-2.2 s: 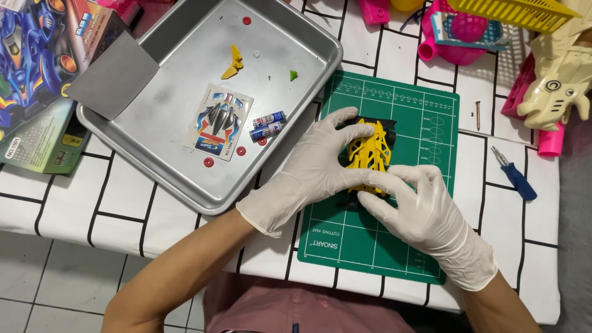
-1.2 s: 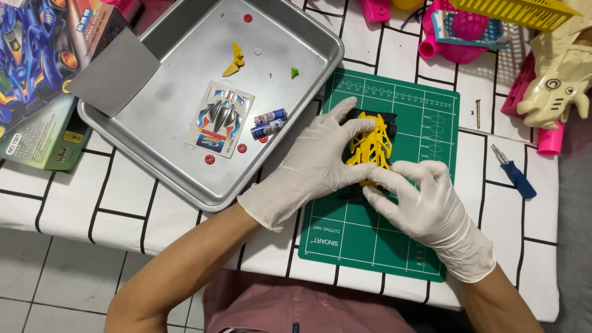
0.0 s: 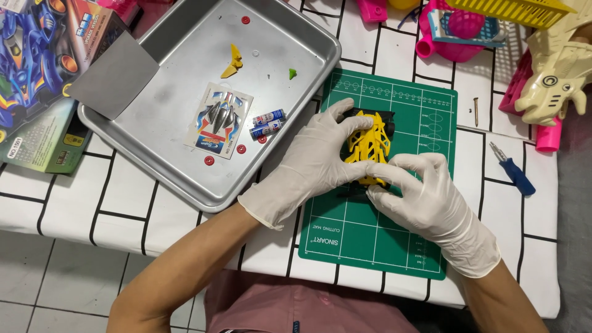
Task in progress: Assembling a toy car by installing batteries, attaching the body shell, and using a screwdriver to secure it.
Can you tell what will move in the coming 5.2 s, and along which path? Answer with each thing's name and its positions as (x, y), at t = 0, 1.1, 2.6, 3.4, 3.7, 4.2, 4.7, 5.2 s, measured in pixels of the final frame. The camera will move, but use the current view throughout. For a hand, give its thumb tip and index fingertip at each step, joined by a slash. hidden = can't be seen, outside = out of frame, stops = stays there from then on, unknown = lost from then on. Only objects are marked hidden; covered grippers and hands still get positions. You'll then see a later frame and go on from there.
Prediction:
yellow spoiler wing: (232, 62) (232, 62) (232, 62) (237, 56) (251, 40) (390, 158) (385, 177) (381, 179)
left hand: (377, 170)/(372, 123) (372, 171)/(373, 124) (357, 135)/(372, 93) (230, 71)/(232, 58) (232, 51)/(237, 28) (364, 158)/(376, 146) (371, 178)/(375, 172) (368, 183)/(370, 176)
right hand: (370, 181)/(378, 191) (406, 158)/(403, 152) (407, 159)/(404, 144) (411, 158)/(404, 150) (417, 153)/(411, 146) (395, 175)/(404, 155) (397, 176)/(395, 181) (392, 178)/(391, 187)

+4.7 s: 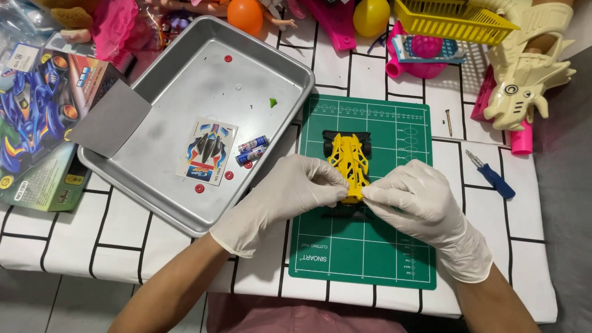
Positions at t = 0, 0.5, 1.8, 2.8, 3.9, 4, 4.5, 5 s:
left hand: (345, 193)/(349, 188) (343, 198)/(346, 192) (342, 200)/(342, 198) (343, 206)/(344, 197) (348, 199)/(344, 200) (348, 199)/(345, 200) (349, 202)/(345, 200) (352, 203)/(347, 195)
right hand: (367, 190)/(365, 195) (365, 192)/(365, 200) (360, 195)/(356, 198) (353, 200)/(356, 200) (356, 199)/(357, 198) (357, 199)/(358, 199) (357, 201)/(357, 199) (476, 161)/(488, 141)

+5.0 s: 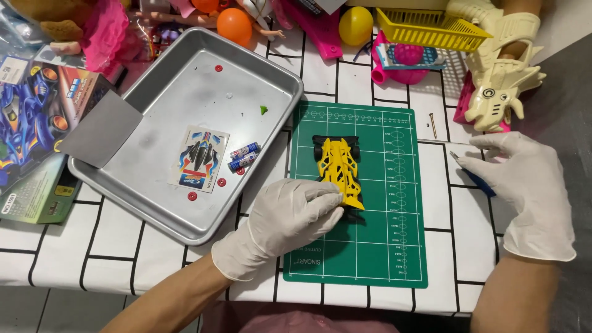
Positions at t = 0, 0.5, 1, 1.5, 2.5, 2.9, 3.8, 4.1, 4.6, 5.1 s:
blue-handled screwdriver: (476, 179) (467, 168) (451, 154) (447, 152) (370, 183) (368, 183) (375, 184) (376, 184) (376, 184) (386, 188)
tiny screw: (243, 114) (243, 114) hidden hidden (341, 188) stops
left hand: (344, 204)/(338, 196) (225, 124)/(227, 115) (234, 112)/(235, 114) (254, 111)/(244, 113) (334, 186)/(330, 184) (334, 186)/(329, 185) (333, 182)/(333, 179) (333, 182)/(334, 180) (335, 181)/(336, 183) (335, 186)/(336, 182)
right hand: (460, 161)/(470, 142) (467, 178)/(471, 166) (451, 163)/(444, 143) (441, 156)/(434, 138) (377, 190)/(374, 183) (373, 190)/(370, 184) (380, 188)/(379, 186) (380, 187)/(377, 188) (379, 187)/(376, 187) (384, 195)/(399, 181)

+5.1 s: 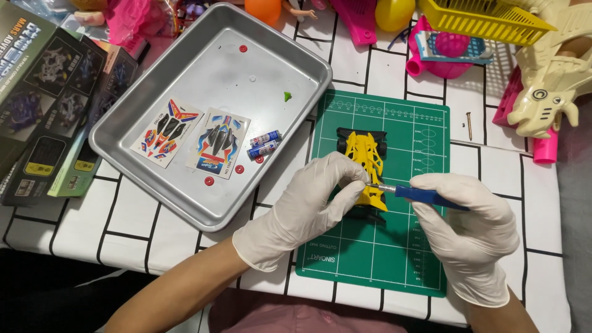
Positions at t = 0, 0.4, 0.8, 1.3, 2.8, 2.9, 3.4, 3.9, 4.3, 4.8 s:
blue-handled screwdriver: (418, 194) (416, 193) (425, 190) (420, 191) (361, 214) (361, 214) (369, 214) (373, 211) (377, 211) (371, 211)
tiny screw: (367, 184) (365, 184) (366, 183) (366, 186) (333, 214) (332, 215) (334, 215) stops
small red roller: (239, 169) (239, 169) (239, 169) (239, 169) (239, 169) (239, 169) (239, 168) (288, 192) (334, 214) (335, 216)
left hand: (359, 185)/(361, 181) (355, 187)/(359, 183) (355, 187)/(362, 176) (364, 190)/(364, 182) (314, 213)/(313, 220) (319, 211)/(313, 216) (235, 173)/(238, 170) (244, 175)/(254, 168) (328, 214)/(335, 210) (332, 215)/(336, 213)
right hand: (412, 199)/(431, 186) (412, 206)/(443, 182) (423, 202)/(461, 174) (420, 204)/(457, 173) (367, 216)/(366, 199) (369, 218)/(369, 199) (374, 217)/(376, 197) (379, 215)/(385, 194) (385, 213)/(390, 193) (379, 213)/(381, 195)

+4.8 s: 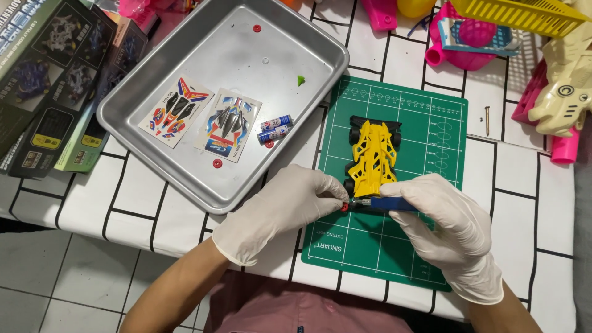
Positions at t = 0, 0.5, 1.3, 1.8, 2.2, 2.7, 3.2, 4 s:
blue-handled screwdriver: (387, 203) (385, 205) (377, 207) (370, 209) (366, 207) (362, 208) (356, 208) (354, 211)
left hand: (342, 205)/(347, 204) (339, 204)/(344, 204) (340, 207)/(345, 206) (332, 208)/(344, 197) (342, 219)/(348, 201) (343, 215)/(347, 206) stops
right hand: (394, 206)/(399, 187) (391, 209)/(394, 189) (384, 209)/(385, 193) (373, 211)/(377, 196) (368, 211)/(372, 193) (369, 210)/(366, 194) (368, 209)/(363, 201) (364, 215)/(363, 210)

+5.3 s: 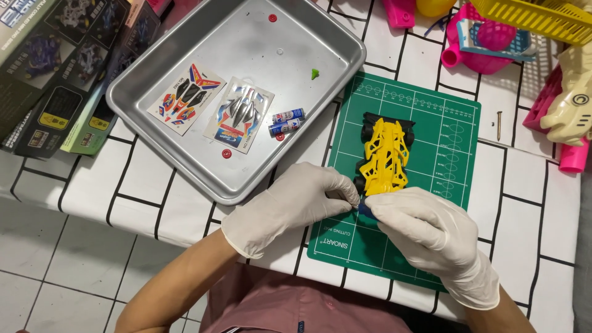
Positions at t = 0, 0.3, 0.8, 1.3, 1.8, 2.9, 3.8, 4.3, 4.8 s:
blue-handled screwdriver: (366, 209) (367, 208) (410, 204) (442, 195) (455, 193) (462, 180) (464, 181) (462, 182) (467, 178)
small red roller: (227, 154) (227, 154) (227, 154) (227, 153) hidden (369, 115) stops
left hand: (349, 209)/(355, 205) (351, 209)/(356, 203) (350, 208)/(360, 192) (226, 160)/(228, 153) (224, 161)/(224, 160) (364, 108)/(374, 113) (353, 103)/(368, 113) (352, 107)/(367, 114) (275, 32)/(279, 25)
right hand: (378, 212)/(374, 207) (376, 211)/(373, 201) (406, 210)/(430, 180) (441, 196)/(469, 172) (453, 198)/(484, 171) (458, 184)/(491, 157) (460, 183)/(494, 159) (459, 184)/(492, 158) (468, 179)/(500, 155)

